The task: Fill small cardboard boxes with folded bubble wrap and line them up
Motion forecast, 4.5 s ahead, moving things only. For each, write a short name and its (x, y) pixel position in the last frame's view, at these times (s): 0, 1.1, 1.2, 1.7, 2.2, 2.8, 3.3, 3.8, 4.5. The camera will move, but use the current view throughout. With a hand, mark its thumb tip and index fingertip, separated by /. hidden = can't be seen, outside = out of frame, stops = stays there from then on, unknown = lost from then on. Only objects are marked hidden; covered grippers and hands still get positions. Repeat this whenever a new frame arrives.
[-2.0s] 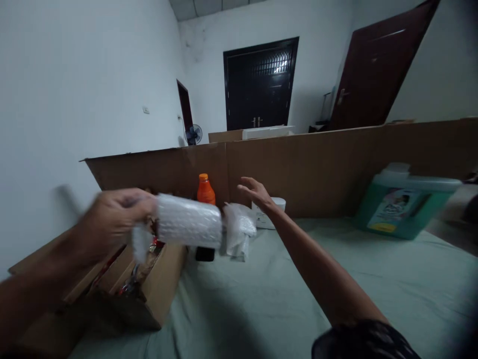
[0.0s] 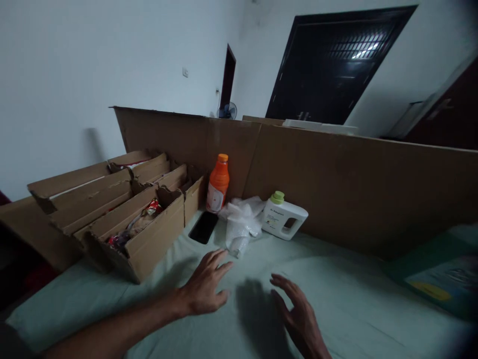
cardboard box with shiny cracker bag: (140, 231) (140, 231) (140, 231) (141, 224) (131, 282) (126, 278) (247, 285) (270, 263) (277, 263)
long bubble wrap strip: (243, 211) (204, 259) (207, 269) (201, 284) (213, 273) (222, 263) (304, 335) (341, 340) (260, 331)
left hand: (225, 295)/(235, 264) (118, 316)/(128, 303) (114, 314)/(122, 298) (124, 293)/(111, 268) (106, 336)/(85, 314) (107, 333)/(98, 321) (205, 313)/(202, 289) (225, 284)/(225, 255) (203, 241)/(201, 223)
right hand: (273, 287)/(267, 279) (210, 273)/(203, 254) (218, 284)/(206, 267) (170, 217)/(163, 208) (165, 272)/(156, 267) (217, 265)/(216, 255) (300, 302)/(287, 287) (341, 335)/(329, 323) (271, 333)/(267, 315)

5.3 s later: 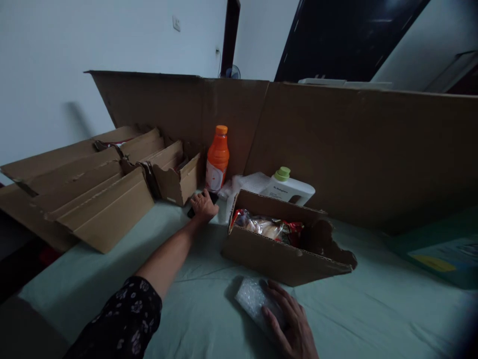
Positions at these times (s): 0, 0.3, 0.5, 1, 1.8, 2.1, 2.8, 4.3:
cardboard box with shiny cracker bag: (280, 242) (280, 242) (280, 242) (280, 240) (266, 236) stops
long bubble wrap strip: (258, 302) (258, 302) (258, 302) (258, 302) (247, 307) (188, 326) outside (213, 337)
right hand: (266, 307)/(262, 289) (265, 308)/(263, 286) (268, 305)/(265, 285) (296, 277)/(302, 261) (268, 324)/(270, 305) (216, 357)/(210, 331) outside/(222, 358) (272, 348)/(272, 329)

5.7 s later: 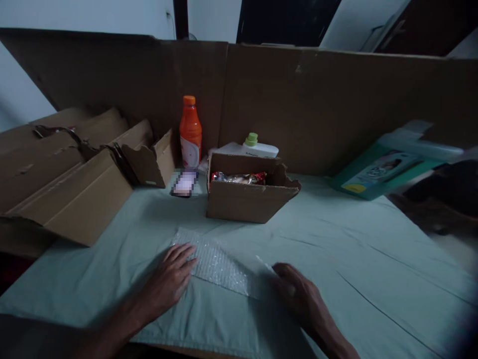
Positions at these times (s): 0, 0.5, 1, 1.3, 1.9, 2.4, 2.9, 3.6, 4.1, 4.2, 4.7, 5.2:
long bubble wrap strip: (223, 267) (256, 310) (243, 302) (239, 277) (242, 274) (240, 270) (233, 285) (236, 311) (286, 262) (311, 226) (269, 191) hidden
left hand: (185, 270)/(201, 261) (230, 253)/(241, 258) (200, 358)/(228, 310) (217, 294)/(222, 263) (230, 302)/(231, 266) (224, 290)/(228, 265) (216, 286)/(221, 265) (229, 313)/(218, 260) (220, 200)/(227, 176) (217, 195)/(227, 191) (217, 202)/(228, 199) (218, 203)/(228, 200)

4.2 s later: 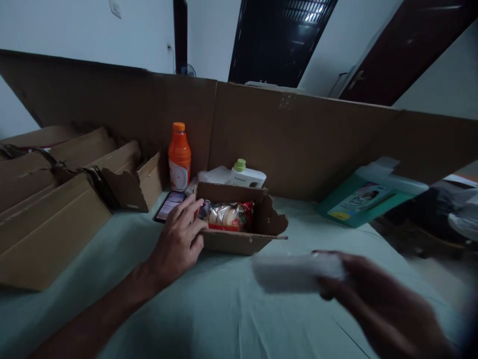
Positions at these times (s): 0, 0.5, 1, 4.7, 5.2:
long bubble wrap strip: (295, 273) (254, 224) hidden hidden hidden
right hand: (319, 271)/(314, 256) (264, 218)/(253, 225) (259, 220)/(259, 228) unknown

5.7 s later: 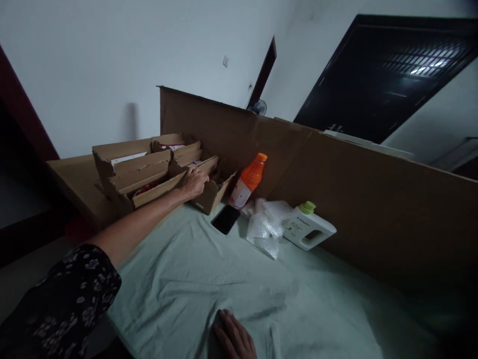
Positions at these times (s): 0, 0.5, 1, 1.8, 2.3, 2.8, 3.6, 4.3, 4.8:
cardboard box with red snack packets: (211, 189) (215, 222) (209, 252) (295, 285) (295, 282) (291, 279) (285, 274) (292, 255) (292, 255)
bubble wrap strip: hidden hidden hidden hidden hidden (299, 220) outside outside outside
left hand: (203, 184)/(208, 185) (216, 256)/(224, 261) (171, 216)/(179, 215) (248, 275)/(246, 255) (239, 276)/(238, 259) unknown

